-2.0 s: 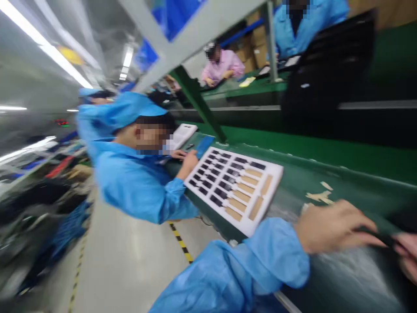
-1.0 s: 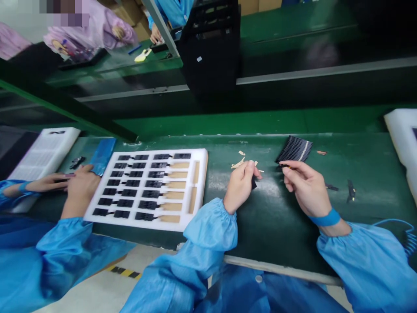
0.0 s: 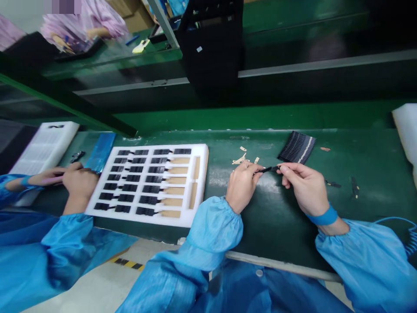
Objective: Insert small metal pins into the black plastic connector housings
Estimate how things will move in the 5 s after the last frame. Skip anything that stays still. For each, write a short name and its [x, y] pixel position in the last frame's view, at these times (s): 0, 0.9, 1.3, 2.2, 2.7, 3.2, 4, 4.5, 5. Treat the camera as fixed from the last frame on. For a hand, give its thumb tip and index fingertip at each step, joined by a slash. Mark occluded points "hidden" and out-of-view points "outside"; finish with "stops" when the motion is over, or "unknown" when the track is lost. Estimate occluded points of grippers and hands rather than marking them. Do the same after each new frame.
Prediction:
black plastic housing: [262, 170] [269, 170] [270, 169] [270, 169] [271, 168] [269, 167] [267, 168] [270, 171] [272, 173]
left hand: [261, 174]/[265, 170] [268, 176]/[272, 169] [271, 175]/[272, 168] [271, 176]/[271, 168] [273, 175]/[271, 168] [272, 172]/[268, 167] [271, 174]/[268, 165] [272, 178]/[269, 170] [275, 180]/[271, 171]
right hand: [280, 167]/[278, 167] [275, 172]/[273, 173] [276, 171]/[273, 173] [275, 170]/[272, 174] [275, 170]/[272, 174] [282, 172]/[277, 161] [280, 170]/[279, 164] [277, 175]/[278, 177] [280, 175]/[281, 178]

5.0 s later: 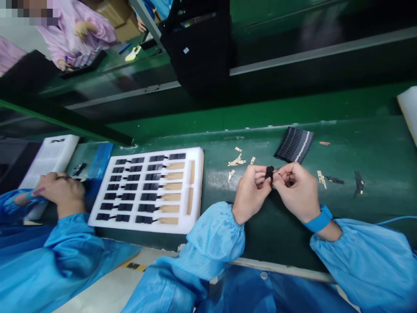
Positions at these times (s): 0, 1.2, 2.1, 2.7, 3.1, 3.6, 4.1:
black plastic housing: [269, 173] [271, 171] [268, 175] [270, 177] [271, 176] [269, 176] [271, 181]
left hand: [273, 179]/[268, 171] [275, 176]/[272, 166] [269, 176]/[274, 165] [270, 176]/[276, 166] [269, 177]/[277, 167] [268, 176]/[276, 167] [273, 180]/[273, 184]
right hand: [277, 175]/[279, 178] [274, 171]/[279, 174] [272, 177]/[276, 175] [281, 168]/[285, 172] [282, 168]/[285, 172] [283, 165]/[284, 167] [281, 173]/[272, 175]

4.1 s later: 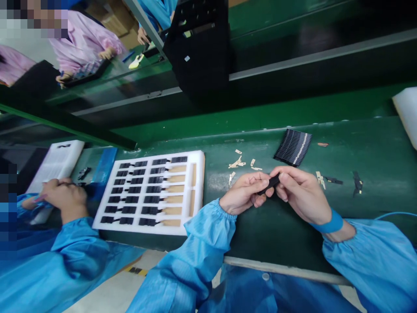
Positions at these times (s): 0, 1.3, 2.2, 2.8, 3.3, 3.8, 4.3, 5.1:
black plastic housing: [270, 183] [274, 189] [269, 184] [271, 181] [311, 122] stops
black plastic housing: hidden hidden hidden hidden hidden [298, 161] [271, 170] [260, 167]
small black flex strip with metal contacts: [334, 180] [334, 180] [334, 180] [334, 180] hidden hidden hidden [295, 181]
left hand: [272, 181]/[273, 185] [273, 185]/[273, 188] [272, 180]/[273, 186] [272, 178]/[272, 180] [261, 162]/[267, 172] [264, 166]/[269, 173] [269, 172]/[269, 168] [267, 173]/[265, 169]
right hand: [280, 175]/[272, 176] [283, 176]/[273, 182] [279, 182]/[270, 175] [279, 174]/[272, 170] [309, 148]/[308, 148] [291, 162]/[295, 162] [290, 167]/[288, 164] [291, 177]/[295, 175]

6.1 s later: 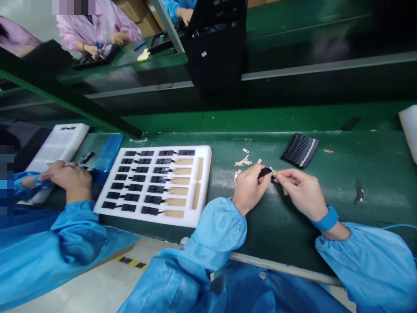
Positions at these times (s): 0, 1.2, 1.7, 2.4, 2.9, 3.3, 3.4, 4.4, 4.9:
black plastic housing: [264, 173] [244, 162] [261, 174] [261, 174] [251, 165] [265, 175] [260, 169] [270, 175] [265, 170]
small black flex strip with metal contacts: [274, 176] [274, 173] [273, 177] [275, 178] [265, 165] [280, 179] [272, 166] [282, 173] [284, 169]
left hand: [270, 174]/[269, 174] [248, 165]/[246, 172] [273, 176]/[272, 176] [270, 176]/[268, 176] [266, 164]/[260, 166] [282, 177]/[273, 182] [272, 164]/[265, 172] [278, 181]/[278, 177] [270, 169]/[267, 165]
right hand: [275, 176]/[274, 179] [278, 177]/[276, 179] [278, 178]/[276, 181] [281, 177]/[280, 181] [272, 184]/[270, 184] [286, 170]/[281, 168] [294, 166]/[288, 166] [280, 176]/[284, 174] [285, 174]/[287, 170]

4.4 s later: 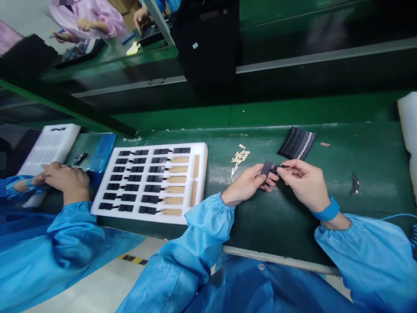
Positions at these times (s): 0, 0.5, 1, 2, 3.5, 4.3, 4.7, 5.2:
black plastic housing: [267, 170] [262, 165] [271, 167] stops
left hand: [274, 175]/[275, 172] [266, 164]/[264, 160] [274, 170]/[275, 165] [275, 170]/[277, 165] [276, 170]/[281, 166] [275, 170]/[281, 167] [275, 170]/[280, 168] [277, 172]/[279, 166]

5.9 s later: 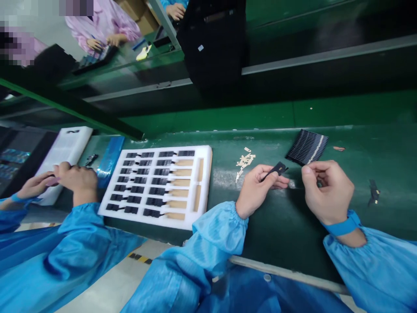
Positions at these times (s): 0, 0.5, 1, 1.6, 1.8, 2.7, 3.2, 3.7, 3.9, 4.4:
black plastic housing: [276, 170] [278, 175] [278, 176] [281, 177] [281, 179] [283, 172] [283, 175] [282, 180] stops
left hand: [282, 171]/[279, 173] [281, 181]/[280, 175] [287, 180]/[278, 177] [288, 183]/[280, 180] [288, 185]/[280, 181] [288, 178]/[278, 175] [289, 180]/[279, 176] [282, 179]/[282, 176] stops
right hand: [305, 169]/[305, 170] [286, 175]/[287, 178] [288, 178]/[290, 182] [289, 179]/[292, 182] [289, 179]/[292, 182] [293, 170]/[297, 167] [285, 174]/[292, 178] [291, 179]/[291, 181] [288, 180]/[290, 181] [299, 172]/[299, 173]

